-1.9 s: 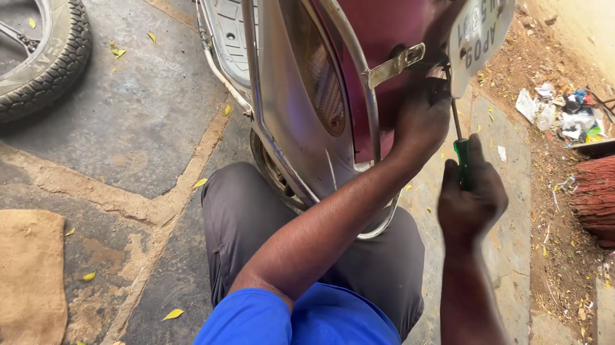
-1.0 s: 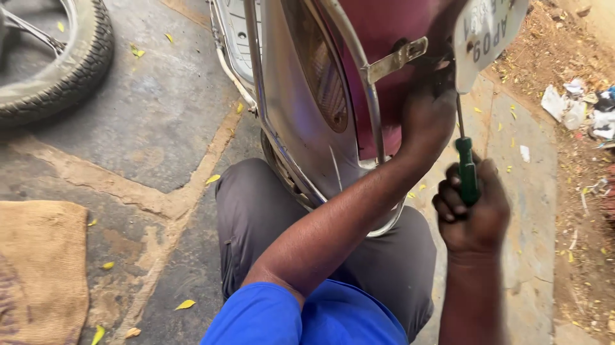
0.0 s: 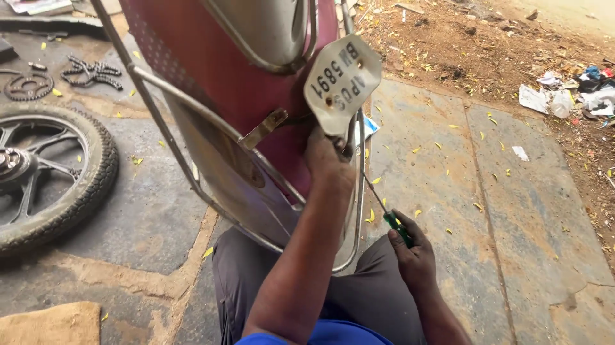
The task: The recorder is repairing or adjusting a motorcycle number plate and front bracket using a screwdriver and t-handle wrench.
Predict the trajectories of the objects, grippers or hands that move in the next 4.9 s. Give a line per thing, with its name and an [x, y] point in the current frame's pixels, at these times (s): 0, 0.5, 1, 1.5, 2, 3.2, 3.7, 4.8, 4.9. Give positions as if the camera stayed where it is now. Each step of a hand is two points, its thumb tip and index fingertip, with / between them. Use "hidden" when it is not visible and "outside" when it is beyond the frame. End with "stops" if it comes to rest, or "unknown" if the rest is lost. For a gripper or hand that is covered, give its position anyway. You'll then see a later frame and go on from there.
green-handled screwdriver: [388, 216] [385, 204] [379, 196] [368, 183] hidden [343, 191] [332, 179] [335, 176] [321, 181]
white number plate: [342, 84] [333, 87] [312, 91] [225, 160] stops
left hand: [323, 123]/[327, 127] [307, 131]/[318, 138] [340, 133]/[348, 143] [339, 121]/[339, 102] [344, 105]/[345, 85] [340, 126]/[351, 125] [342, 123]/[357, 133] [346, 123]/[368, 129] [352, 123]/[372, 129]
right hand: [390, 232]/[394, 213] [396, 217]/[384, 207] [390, 210]/[380, 200] [374, 185]/[363, 180] [364, 170]/[345, 185] [357, 185]/[336, 176] [344, 190]/[331, 185] [341, 192]/[332, 182] [333, 198]/[316, 188]

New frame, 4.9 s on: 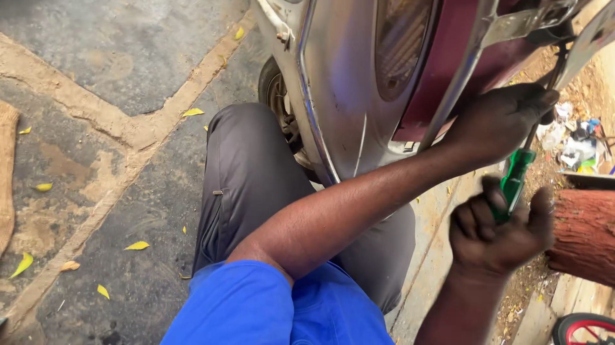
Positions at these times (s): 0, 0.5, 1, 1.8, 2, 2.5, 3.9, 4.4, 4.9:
green-handled screwdriver: [523, 156] [518, 160] [526, 153] [521, 155] [514, 154] [518, 157] [494, 155] [450, 235] [428, 241]
white number plate: [587, 40] [587, 40] [587, 40] [587, 40] [587, 40] [587, 40] [587, 40] outside outside
left hand: [553, 100]/[546, 119] [545, 97]/[542, 119] [547, 96]/[549, 115] [537, 101]/[539, 112] [538, 104]/[537, 111] [532, 100]/[532, 119] [520, 99]/[524, 113] [513, 78]/[504, 84] [495, 78]/[483, 95]
right hand: [530, 190]/[495, 157] [536, 197]/[489, 153] [541, 196]/[499, 151] [525, 203]/[509, 167] [525, 199]/[511, 168] [536, 194]/[507, 160] [486, 170]/[508, 160] [439, 245]/[457, 233] [419, 254]/[433, 240]

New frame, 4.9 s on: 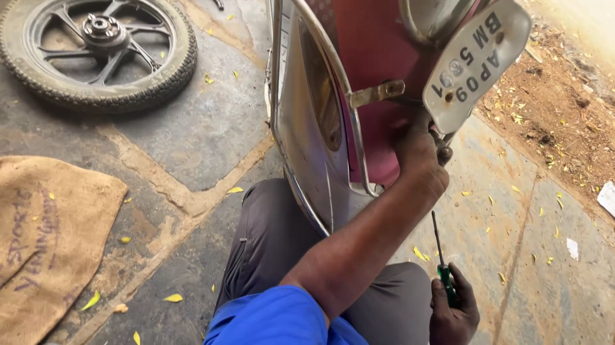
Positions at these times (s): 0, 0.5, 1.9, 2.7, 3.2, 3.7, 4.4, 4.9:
green-handled screwdriver: [443, 268] [481, 195] [499, 64] [496, 99] [481, 140] [501, 163] [436, 246] [374, 246]
white number plate: [477, 65] [468, 64] [423, 81] [420, 77] [411, 89] [451, 107] stops
left hand: [428, 109]/[426, 122] [421, 112]/[418, 126] [434, 100]/[431, 121] [435, 109]/[442, 120] [400, 124]/[399, 114] [409, 150]/[404, 132] [455, 147]/[455, 136] [454, 136]/[440, 129]
right hand: [434, 282]/[450, 267] [466, 202]/[465, 191] [460, 74]/[464, 56] [472, 90]/[472, 84] [463, 101]/[456, 98] [489, 134]/[486, 126] [428, 229]/[425, 226] [370, 212]/[378, 205]

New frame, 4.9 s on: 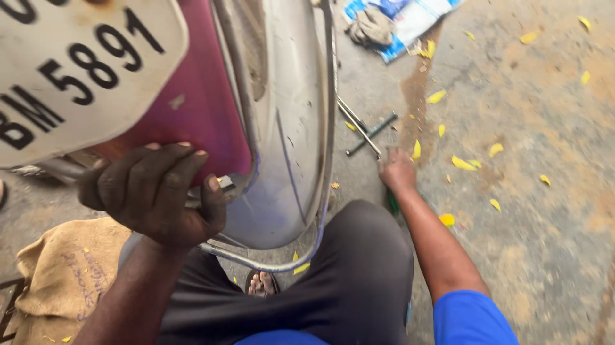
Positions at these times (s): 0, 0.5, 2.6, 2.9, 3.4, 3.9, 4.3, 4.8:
T-handle socket wrench: [354, 119] [358, 114] [401, 264] outside [4, 282] [17, 255] [36, 244] [78, 214]
left hand: [209, 170]/[199, 161] [209, 170]/[205, 161] [221, 313]/[197, 268] [17, 303]/[3, 287] [58, 220]/[81, 225] [53, 196]/[73, 203] [60, 188]/[81, 195] [62, 181]/[92, 185]
right hand: [379, 162]/[390, 148] [378, 137]/[374, 147] [487, 251]/[479, 212] [194, 269]/[183, 252] [167, 228]/[143, 208] [179, 222]/[158, 212] [178, 230]/[165, 220] [174, 218]/[132, 192]

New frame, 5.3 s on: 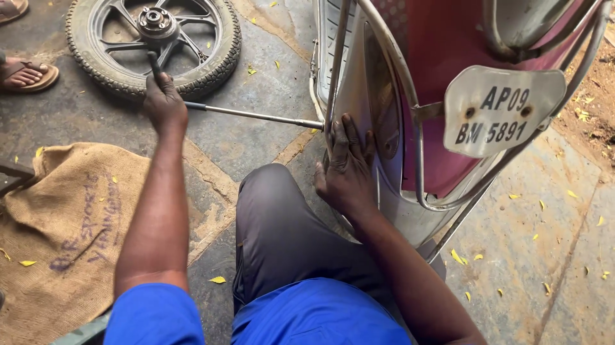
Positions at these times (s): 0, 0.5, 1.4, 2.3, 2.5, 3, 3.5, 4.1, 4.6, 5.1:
T-handle socket wrench: [242, 114] [236, 111] [228, 120] [227, 118] [231, 120] [233, 119] [243, 126] [208, 181] [207, 172] [207, 172]
left hand: [162, 74]/[168, 81] [139, 85]/[149, 57] [140, 103]/[158, 91] [171, 104]/[173, 94] [181, 97]/[184, 101] [195, 99]/[192, 98] [208, 119]/[206, 118] [191, 171]/[191, 174] [324, 126]/[325, 123] [326, 118]/[330, 134]

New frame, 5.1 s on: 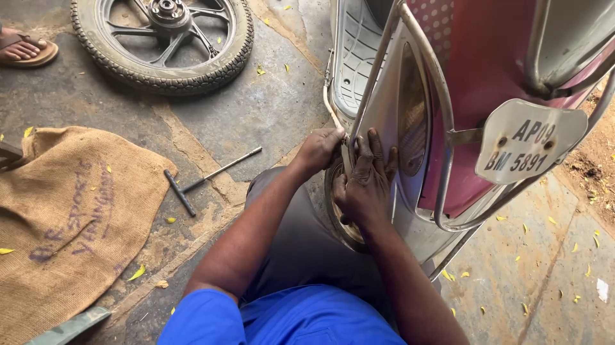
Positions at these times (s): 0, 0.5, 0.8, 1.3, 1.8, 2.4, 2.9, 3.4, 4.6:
left hand: [342, 130]/[343, 146] [342, 124]/[342, 145] [342, 129]/[342, 139] [341, 125]/[340, 145] [336, 125]/[344, 141] [332, 122]/[332, 142] [333, 125]/[339, 137] [333, 127]/[339, 138] [324, 181]/[325, 187]
right hand: [344, 176]/[361, 135] [345, 177]/[361, 134] [345, 175]/[363, 134] [347, 174]/[365, 133] [354, 144]/[356, 147] [346, 139]/[348, 146] [342, 137]/[347, 146] [341, 138]/[345, 143] [366, 205]/[369, 194]

